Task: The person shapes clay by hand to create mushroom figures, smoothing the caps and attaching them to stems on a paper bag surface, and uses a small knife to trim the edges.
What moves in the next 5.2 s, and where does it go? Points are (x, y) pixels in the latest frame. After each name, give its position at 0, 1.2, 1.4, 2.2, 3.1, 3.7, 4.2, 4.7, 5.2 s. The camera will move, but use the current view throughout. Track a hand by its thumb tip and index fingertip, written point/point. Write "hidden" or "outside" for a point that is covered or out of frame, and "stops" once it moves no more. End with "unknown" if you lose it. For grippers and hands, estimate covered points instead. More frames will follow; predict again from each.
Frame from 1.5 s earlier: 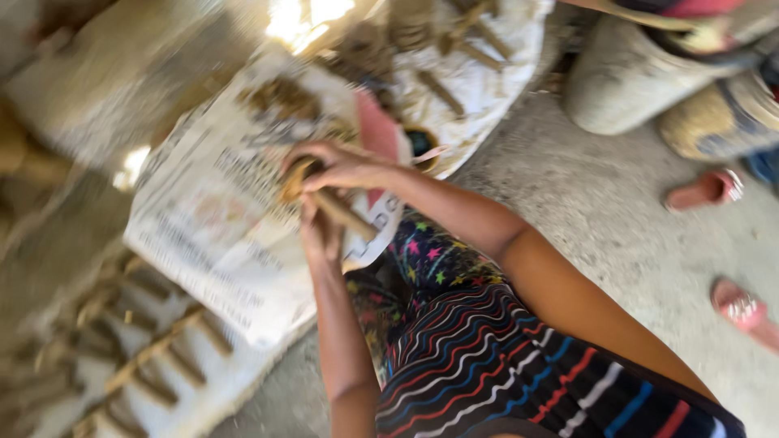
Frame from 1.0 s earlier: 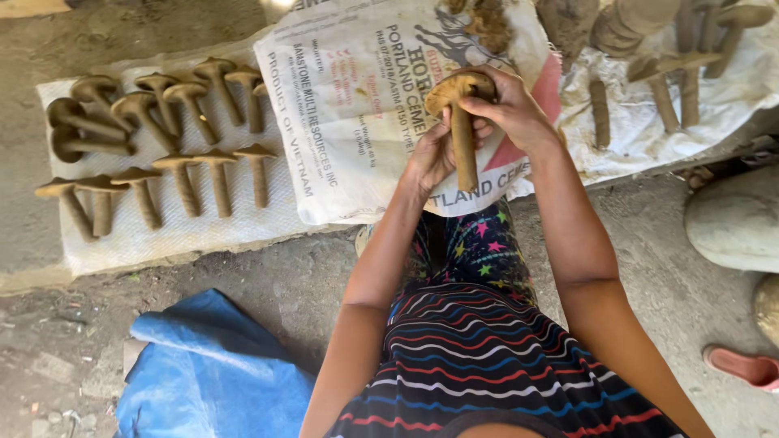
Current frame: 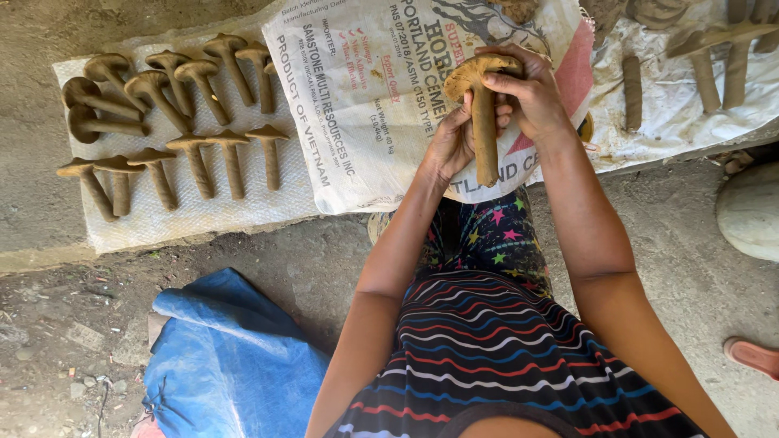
right hand: (483, 77)/(479, 53) (481, 75)/(477, 54) (488, 89)/(482, 54) (489, 62)/(483, 57) (493, 68)/(482, 51) (501, 87)/(490, 56) (504, 52)/(496, 72) (498, 59)/(493, 63) (506, 71)/(494, 57)

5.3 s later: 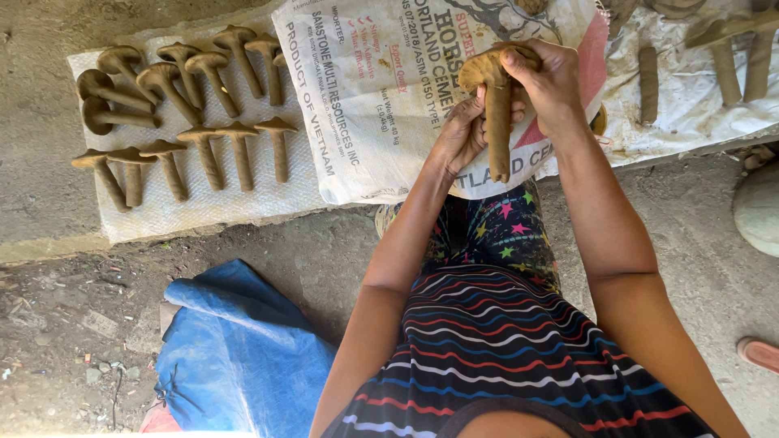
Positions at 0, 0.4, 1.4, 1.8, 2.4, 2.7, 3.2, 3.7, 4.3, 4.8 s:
clay mushroom: (497, 96) (496, 99) (445, 103) (444, 99) (444, 93) (445, 91) (450, 95) stops
small piece of clay: hidden hidden hidden hidden hidden outside (522, 35) (497, 57) hidden hidden
left hand: (477, 89)/(508, 91) (475, 88)/(512, 91) (425, 92)/(458, 86) (423, 90)/(457, 80) (424, 82)/(460, 75) (424, 81)/(460, 74) (429, 84)/(464, 77) (435, 84)/(468, 76) (438, 87)/(469, 87) (437, 86)/(472, 88)
right hand: (502, 57)/(499, 49) (502, 71)/(496, 50) outside outside outside outside (527, 30)/(526, 10) (502, 53)/(497, 42) (458, 53)/(491, 38) (465, 66)/(461, 42)

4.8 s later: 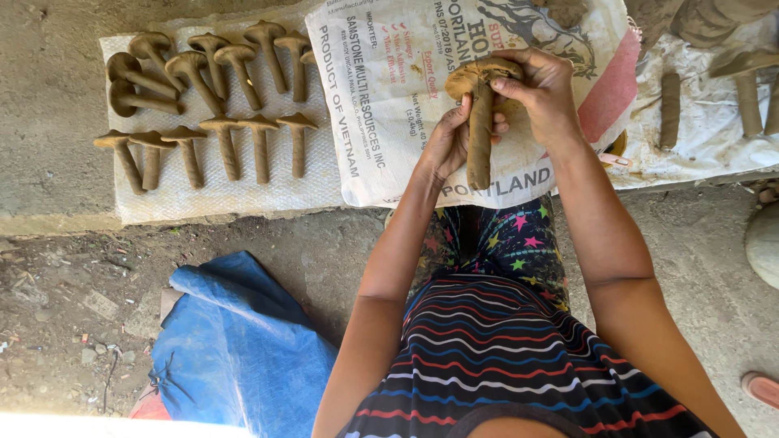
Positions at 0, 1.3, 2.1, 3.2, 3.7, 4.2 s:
right hand: (496, 79)/(495, 55) (495, 75)/(489, 63) (490, 93)/(485, 70) (503, 67)/(493, 62) stops

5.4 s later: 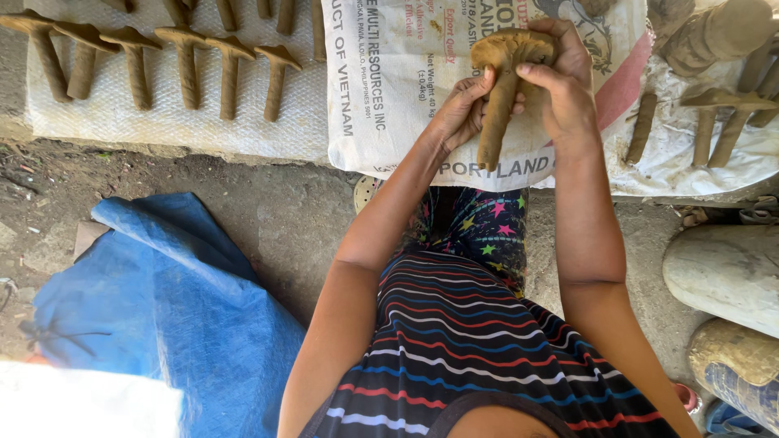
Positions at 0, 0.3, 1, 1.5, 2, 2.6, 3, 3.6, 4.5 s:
right hand: (521, 68)/(532, 30) (526, 43)/(526, 39) (519, 41)/(520, 12) (529, 38)/(513, 14) (549, 13)/(535, 16) (527, 36)/(526, 32) (534, 63)/(527, 27) (523, 39)/(523, 12) (534, 41)/(532, 25)

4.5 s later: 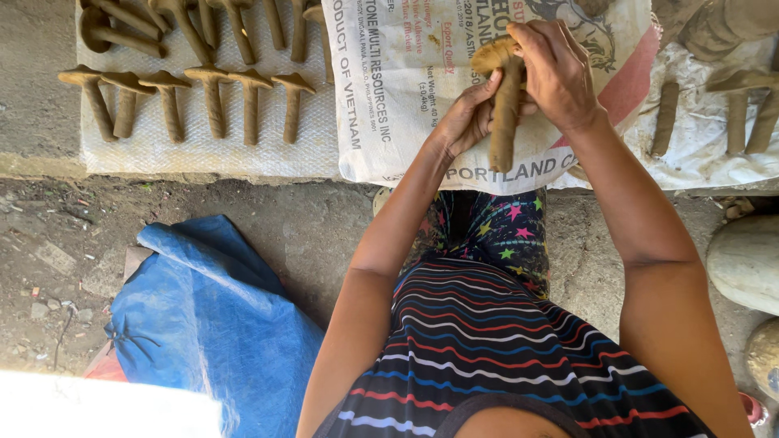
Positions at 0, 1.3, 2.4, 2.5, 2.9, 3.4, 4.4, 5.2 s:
clay mushroom: (506, 89) (514, 91) (511, 73) (512, 74) (514, 79) stops
right hand: (524, 47)/(520, 32) (531, 63)/(528, 50) (537, 33)/(527, 28) (532, 37)/(528, 35) (537, 42)/(531, 36) (546, 50)/(533, 35) (527, 42)/(529, 39) (531, 51)/(541, 23)

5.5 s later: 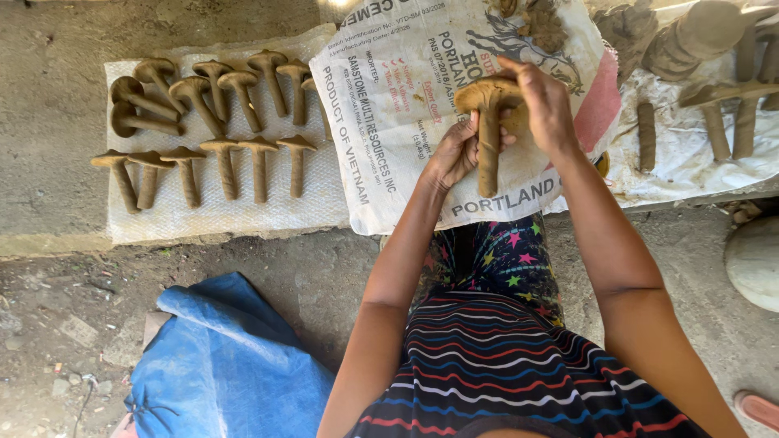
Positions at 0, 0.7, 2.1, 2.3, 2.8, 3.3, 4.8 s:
right hand: (526, 77)/(502, 62) (493, 92)/(493, 76) (499, 80)/(498, 64) (557, 47)/(544, 37) (509, 75)/(517, 53) (494, 102)/(508, 63) (555, 197)/(573, 179)

